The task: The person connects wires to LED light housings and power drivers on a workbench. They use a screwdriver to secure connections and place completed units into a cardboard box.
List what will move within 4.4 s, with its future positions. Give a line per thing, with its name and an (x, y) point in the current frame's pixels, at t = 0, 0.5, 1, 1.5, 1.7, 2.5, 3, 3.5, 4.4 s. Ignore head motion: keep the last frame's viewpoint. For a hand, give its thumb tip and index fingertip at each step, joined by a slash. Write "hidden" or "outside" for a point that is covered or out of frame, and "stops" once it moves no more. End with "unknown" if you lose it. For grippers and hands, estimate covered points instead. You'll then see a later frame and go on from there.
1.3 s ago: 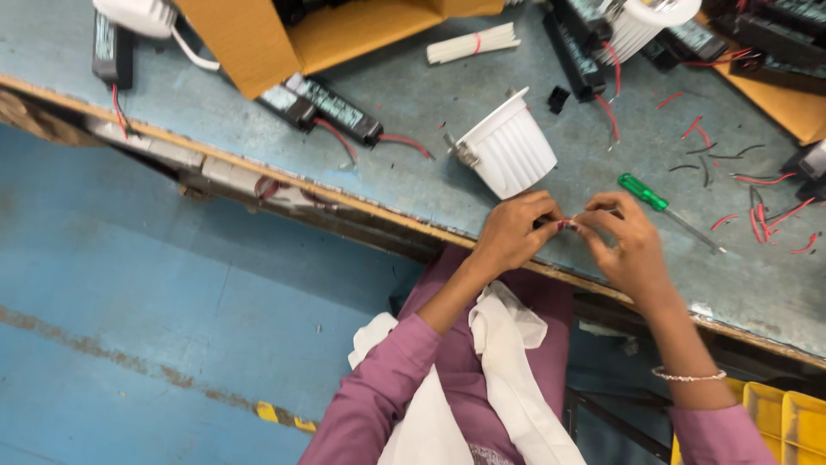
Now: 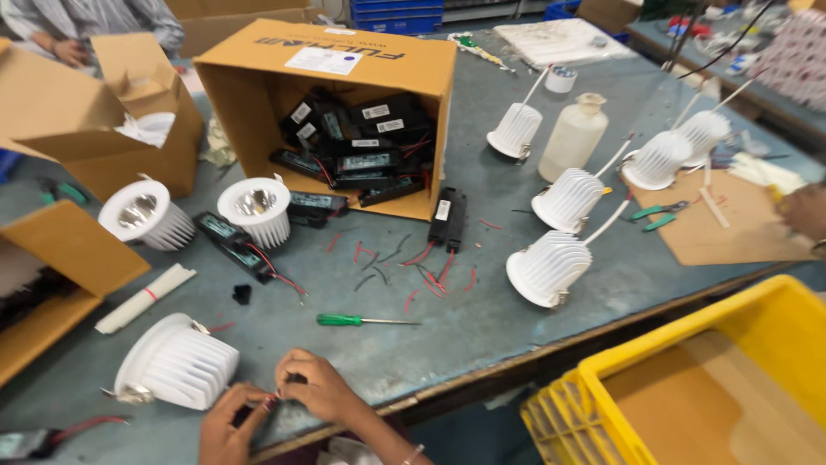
thin white cable with wire ends: (274, 399) (269, 399) (260, 397) (266, 392) (270, 386) (272, 395) (255, 405) stops
left hand: (270, 402)/(270, 396) (266, 403)/(263, 399) (259, 401)/(257, 399) (261, 397)/(261, 392) (264, 394)/(264, 387) (264, 401)/(262, 403) (254, 405)/(258, 412) stops
right hand: (280, 392)/(283, 392) (273, 390)/(276, 387) (265, 404)/(257, 390) (269, 395)/(274, 388) (270, 388)/(278, 383) (287, 363)/(293, 363) (256, 408)/(260, 400) (276, 402)/(280, 405) (266, 412)/(264, 399)

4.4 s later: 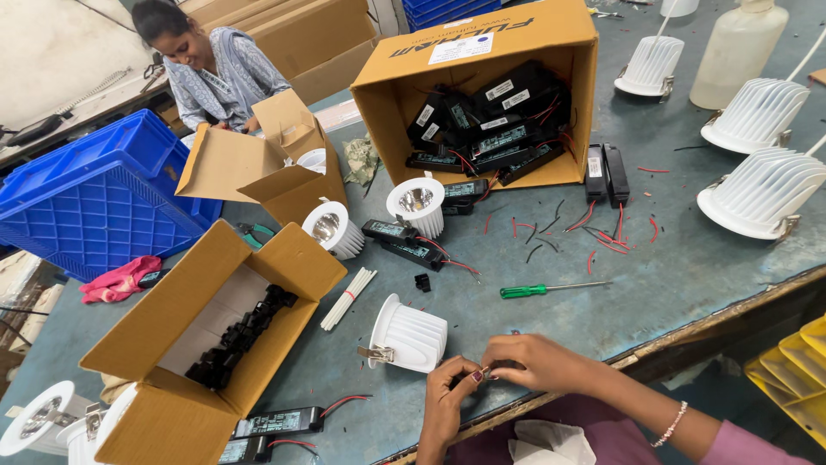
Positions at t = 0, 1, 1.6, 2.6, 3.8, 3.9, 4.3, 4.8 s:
left hand: (478, 374)/(479, 380) (478, 375)/(477, 380) (481, 377)/(480, 380) (488, 382)/(487, 382) (490, 376)/(490, 374) (492, 376)/(491, 374) (495, 373)/(493, 369) (494, 373)/(491, 365)
right hand: (494, 378)/(488, 367) (495, 353)/(508, 354) (503, 373)/(487, 361) (500, 375)/(501, 378) (503, 372)/(500, 365) (502, 370)/(501, 365) stops

